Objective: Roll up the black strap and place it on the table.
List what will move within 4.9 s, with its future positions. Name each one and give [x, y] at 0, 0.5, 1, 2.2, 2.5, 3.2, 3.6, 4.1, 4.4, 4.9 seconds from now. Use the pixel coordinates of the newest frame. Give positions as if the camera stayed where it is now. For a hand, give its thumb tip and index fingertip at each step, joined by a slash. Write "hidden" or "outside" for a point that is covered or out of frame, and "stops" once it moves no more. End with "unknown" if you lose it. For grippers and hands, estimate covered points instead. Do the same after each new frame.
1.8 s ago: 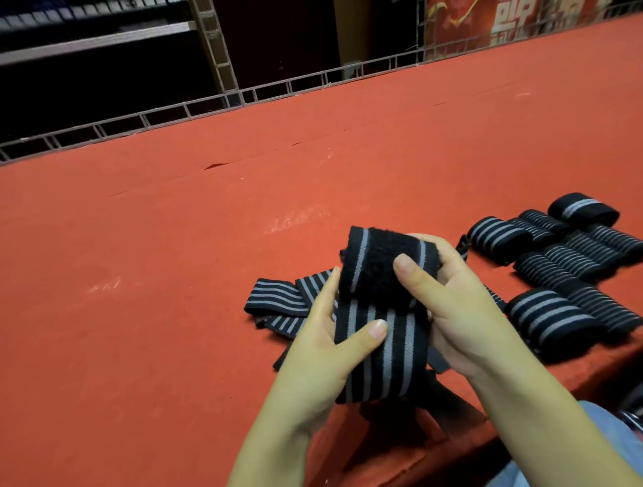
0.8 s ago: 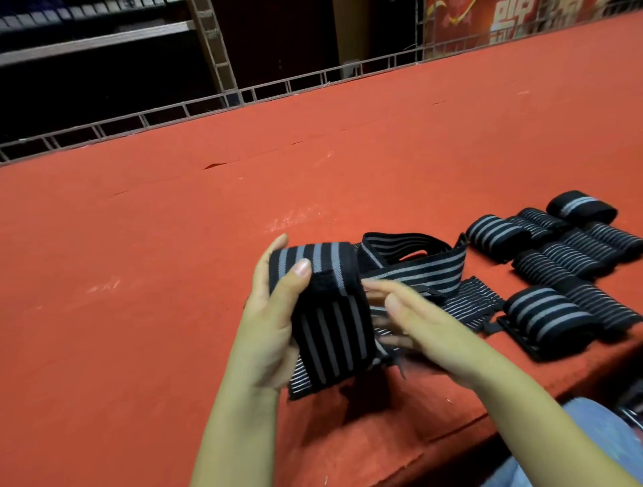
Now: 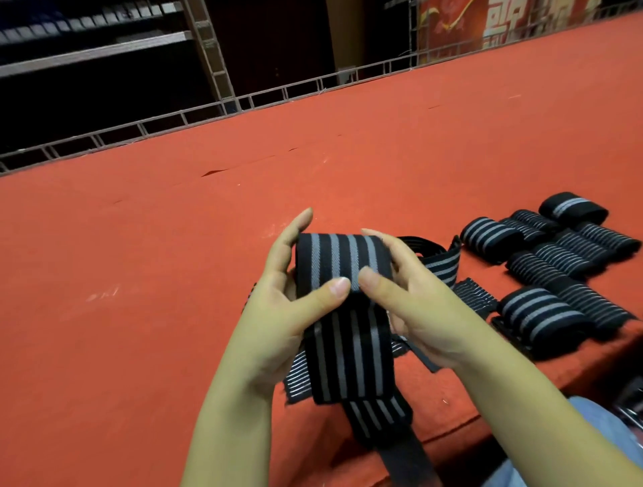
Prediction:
black strap with grey stripes: [342, 291] [370, 279] [363, 282] [402, 301] [470, 293] [469, 186] [466, 204] [467, 208] stops
black strap with grey stripes: [377, 414] [377, 414] [377, 414] [377, 414] [377, 414] [377, 414] [377, 414] [377, 414] [377, 414] [354, 360]
left hand: [348, 290]/[322, 214] [356, 313]/[334, 255] [362, 303]/[355, 276] [388, 311]/[387, 300] [459, 295]/[449, 281] [463, 188]/[448, 190] [463, 207]/[451, 210] [437, 199]/[436, 193] [381, 266]/[384, 256] [334, 326]/[305, 299]
right hand: [351, 273]/[351, 233] [371, 263]/[394, 239] [354, 305]/[385, 244] [402, 318]/[417, 278] [467, 310]/[482, 268] [468, 181]/[475, 175] [466, 203]/[477, 203] [448, 211]/[450, 195] [426, 271]/[419, 263] [411, 275]/[400, 269]

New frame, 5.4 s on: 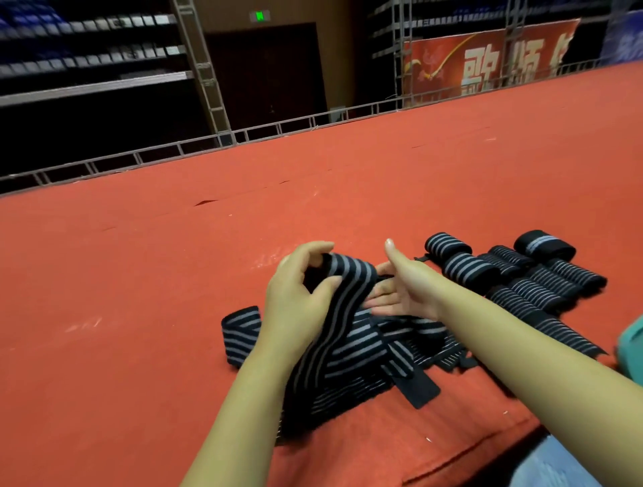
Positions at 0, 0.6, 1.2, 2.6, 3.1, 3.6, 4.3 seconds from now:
black strap with grey stripes: [337, 316] [372, 343] [360, 387] [326, 316] [355, 358] [335, 365] [324, 412]
left hand: [336, 277]/[337, 246] [296, 296]/[338, 307] [349, 347]/[361, 344] [298, 248]/[318, 233] unknown
right hand: [382, 242]/[357, 279] [364, 310]/[366, 285] [338, 327]/[346, 282] [427, 239]/[418, 242] [353, 269]/[347, 258] [351, 348]/[345, 325] [325, 339]/[326, 354]

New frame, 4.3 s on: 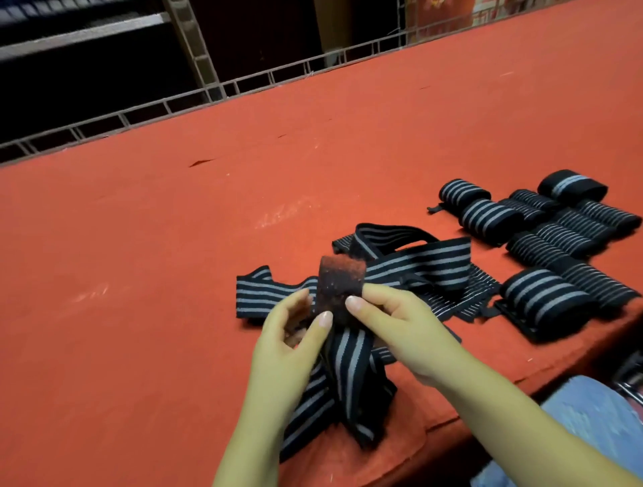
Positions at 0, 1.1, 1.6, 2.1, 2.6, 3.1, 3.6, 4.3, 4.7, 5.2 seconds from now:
black strap with grey stripes: [350, 372] [303, 372] [285, 369] [322, 381] [344, 394] [326, 341] [338, 369] [341, 380] [331, 330] [347, 359]
black strap with grey stripes: [266, 296] [240, 290] [294, 269] [349, 315] [393, 354] [395, 319] [378, 359] [387, 345] [387, 343] [389, 352]
left hand: [328, 319]/[320, 292] [266, 322]/[240, 294] [234, 339]/[244, 318] [290, 265]/[311, 261] [356, 313]/[361, 280] [282, 274]/[297, 270] [317, 266]/[349, 255] [344, 270]/[339, 274] [305, 265]/[318, 273] [342, 273]/[363, 256]
right hand: [345, 295]/[345, 310] [245, 297]/[253, 275] [265, 231]/[269, 227] [347, 310]/[358, 298] [390, 246]/[359, 274] [392, 270]/[388, 252] [345, 307]/[330, 268] [361, 248]/[364, 243] [389, 249]/[380, 238] [360, 261]/[372, 257]

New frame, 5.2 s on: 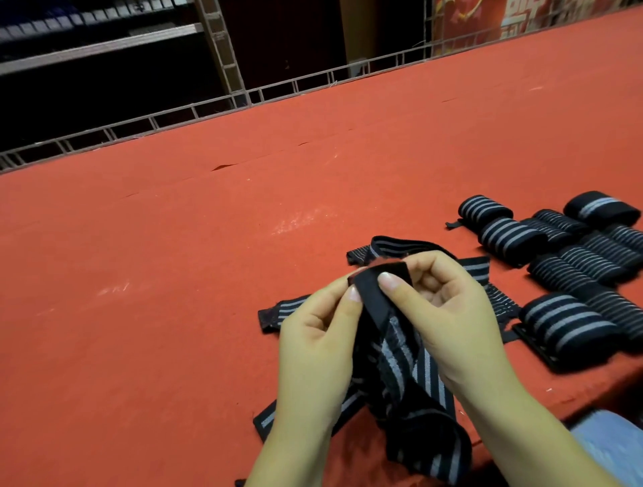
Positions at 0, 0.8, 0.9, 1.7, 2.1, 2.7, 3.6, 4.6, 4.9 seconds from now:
black strap with grey stripes: [358, 377] [360, 384] [359, 384] [355, 372] [366, 339] [352, 289] [363, 189] [368, 206] [389, 237]
black strap with grey stripes: [402, 377] [405, 380] [405, 379] [392, 373] [389, 340] [375, 288] [365, 178] [371, 197] [394, 232]
left hand: [357, 290]/[378, 274] [371, 293]/[384, 278] [370, 294]/[383, 283] [380, 289]/[360, 260] [384, 261]/[338, 202] [323, 199]/[340, 164] [332, 173]/[322, 152] [382, 223]/[355, 189] [387, 290]/[366, 241]
right hand: [376, 278]/[388, 275] [385, 281]/[391, 287] [388, 276]/[395, 285] [389, 229]/[412, 222] [347, 206]/[366, 129] [394, 122]/[392, 97] [360, 54]/[351, 24] [402, 21]/outside [436, 77]/[434, 55]

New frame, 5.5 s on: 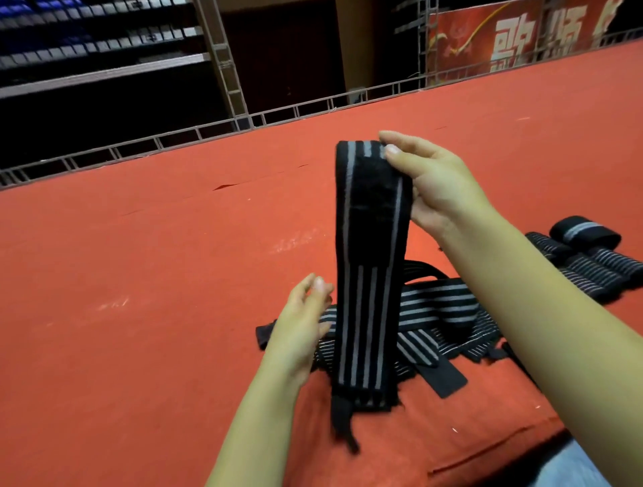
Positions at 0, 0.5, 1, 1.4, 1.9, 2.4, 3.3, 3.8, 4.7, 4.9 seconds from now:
black strap with grey stripes: [369, 276] [342, 349] [348, 366] [329, 386] [340, 397] [316, 396] [302, 400] [308, 378] [328, 409] [326, 409]
black strap with grey stripes: [371, 271] [350, 360] [351, 379] [355, 391] [406, 392] [426, 460] stops
black strap with grey stripes: [434, 303] [434, 303] [434, 303] [434, 303] [434, 303] [434, 303] [374, 291] [343, 268] [324, 341] [329, 334]
left hand: [323, 280]/[321, 273] [292, 285]/[306, 269] [314, 315]/[317, 302] [330, 321]/[341, 316] [318, 320]/[295, 343] [230, 304]/[227, 292] [226, 323]/[223, 313] [231, 301]/[238, 281] [309, 301]/[337, 300] [314, 304]/[342, 307]
right hand: [383, 152]/[376, 136] [341, 329]/[328, 317] [356, 314]/[367, 315] [357, 320]/[365, 323] [403, 308]/[417, 315] [337, 282]/[338, 265] [306, 296]/[309, 289] [338, 217]/[342, 213] [323, 268]/[332, 257] [332, 244]/[339, 222]

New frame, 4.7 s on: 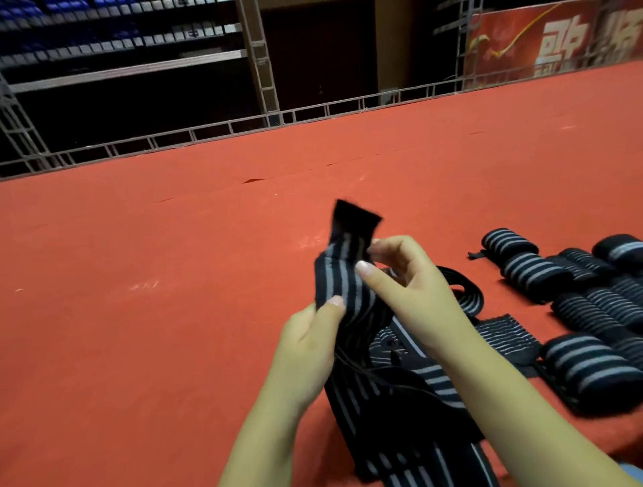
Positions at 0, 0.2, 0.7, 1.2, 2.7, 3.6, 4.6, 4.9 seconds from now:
black strap with grey stripes: [352, 407] [349, 406] [348, 380] [342, 400] [338, 405] [340, 359] [353, 220] [361, 258]
black strap with grey stripes: [367, 336] [370, 328] [403, 342] [389, 368] [388, 391] hidden [350, 172] [383, 242]
left hand: [340, 297]/[367, 299] [344, 301]/[370, 307] [309, 281]/[328, 283] [341, 289]/[357, 292] [345, 296]/[363, 286] [329, 217]/[339, 222] [306, 69]/outside [352, 129]/[315, 88]
right hand: [355, 266]/[365, 255] [366, 243]/[375, 221] [419, 234]/[421, 238] [374, 271]/[370, 280] [355, 287]/[363, 296] [333, 210]/[345, 182] [364, 91]/[390, 59] [361, 155]/[355, 116]

